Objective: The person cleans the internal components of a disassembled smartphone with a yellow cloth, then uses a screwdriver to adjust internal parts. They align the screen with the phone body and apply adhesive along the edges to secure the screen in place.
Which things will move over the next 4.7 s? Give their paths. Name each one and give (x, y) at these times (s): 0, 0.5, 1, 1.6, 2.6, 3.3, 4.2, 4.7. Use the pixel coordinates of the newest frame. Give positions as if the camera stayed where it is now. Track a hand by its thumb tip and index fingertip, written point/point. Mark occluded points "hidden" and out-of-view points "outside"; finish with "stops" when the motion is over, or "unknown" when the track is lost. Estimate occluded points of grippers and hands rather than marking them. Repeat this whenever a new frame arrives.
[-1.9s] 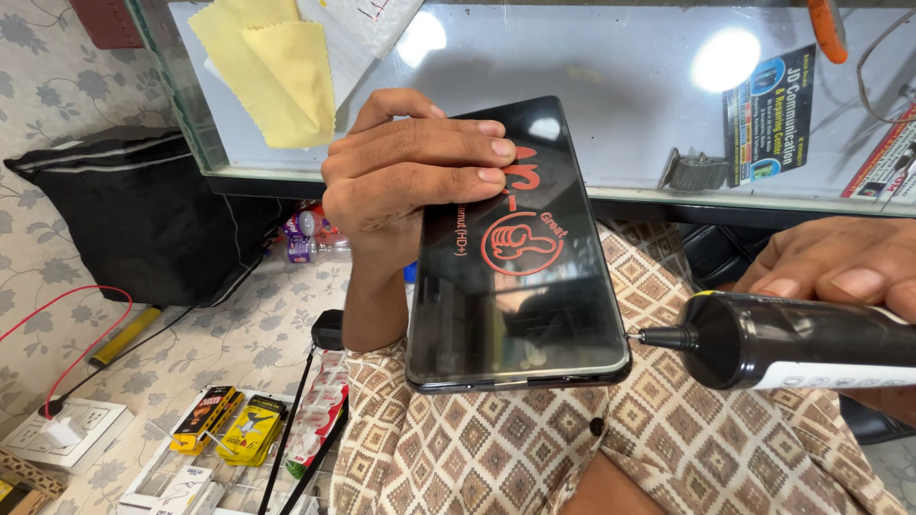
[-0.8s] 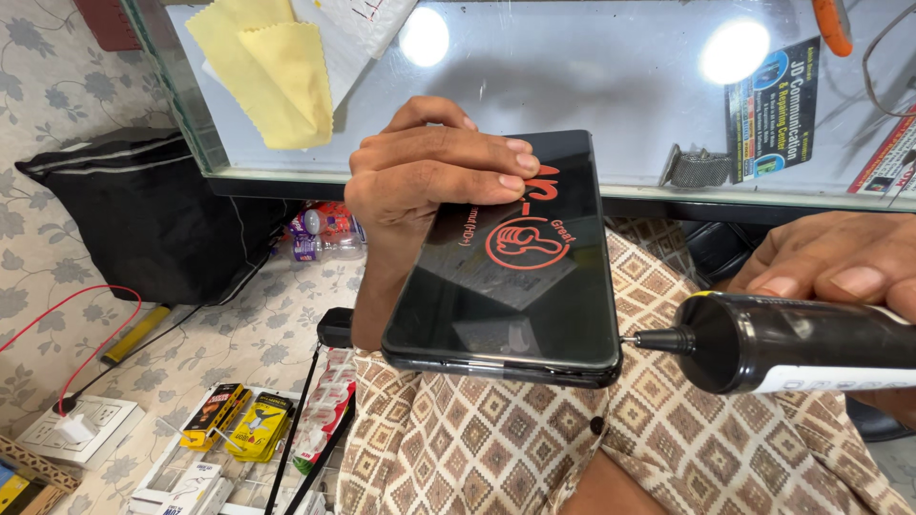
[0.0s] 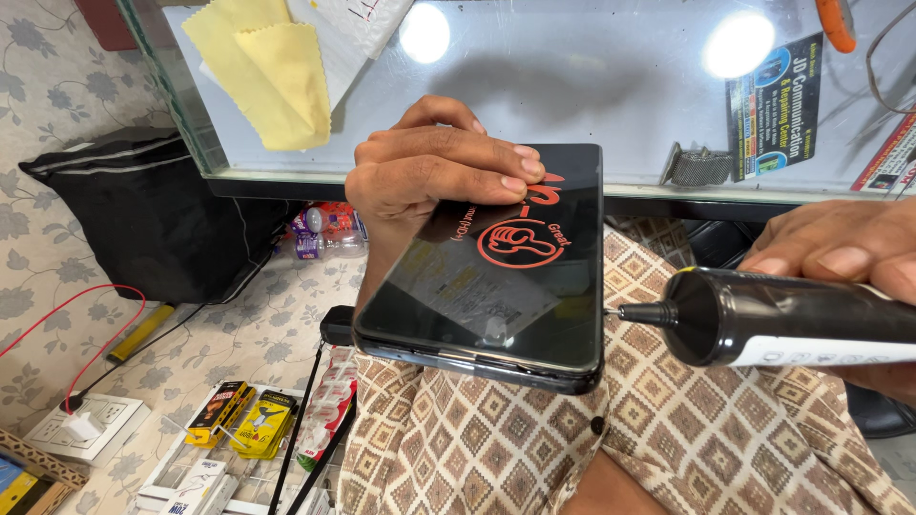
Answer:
black smartphone with red-printed screen: (501, 262) (487, 263) (474, 265) (464, 273) (422, 289) (386, 299) (325, 302) (368, 116)
black adhesive tube with white label: (787, 319) (782, 297) (779, 272) (778, 255) (770, 218) (767, 198) (759, 184) (784, 257)
left hand: (508, 216)/(502, 194) (519, 239)/(500, 196) (514, 246)/(496, 196) (507, 264)/(491, 192) (477, 265)/(467, 205) (453, 250)/(442, 205) (395, 233)/(390, 201) (422, 172)/(372, 121)
right hand: (810, 355)/(870, 279) (802, 313)/(839, 251) (810, 267)/(824, 224) (817, 240)/(810, 216) (870, 246)/(815, 163) (773, 204)/(812, 221) (768, 199)/(798, 210) (805, 248)/(851, 227)

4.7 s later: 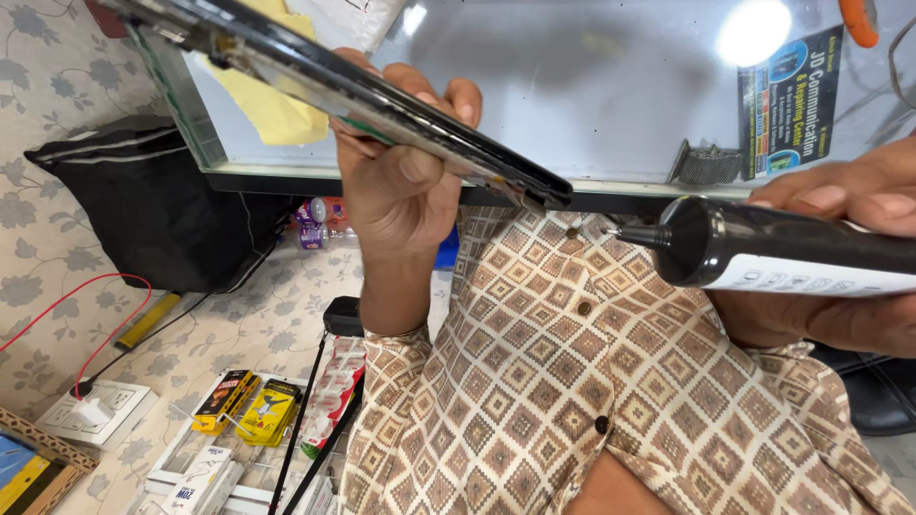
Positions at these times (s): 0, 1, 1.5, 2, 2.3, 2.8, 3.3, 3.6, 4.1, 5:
black smartphone with red-printed screen: (365, 103) (361, 109) (369, 107) (396, 100) (422, 81) (470, 74) (494, 93) (499, 97) (505, 95) (172, 124)
black adhesive tube with white label: (790, 250) (773, 235) (772, 229) (783, 219) (811, 125) (805, 186) (773, 221) (774, 223) (783, 228) (783, 60)
left hand: (420, 161)/(369, 108) (427, 168)/(376, 113) (423, 162)/(372, 105) (410, 151)/(381, 95) (420, 119)/(412, 74) (421, 90)/(435, 52) (435, 102)/(454, 65) (438, 105)/(453, 56) (447, 104)/(457, 61) (256, 163)/(180, 141)
right hand: (812, 241)/(861, 220) (809, 214)/(795, 228) (816, 203)/(812, 214) (809, 223)/(798, 172) outside/(881, 92) (878, 191)/(860, 125) (854, 240)/(846, 149) (848, 243)/(849, 147) (850, 240)/(862, 143) (853, 94)/(845, 51)

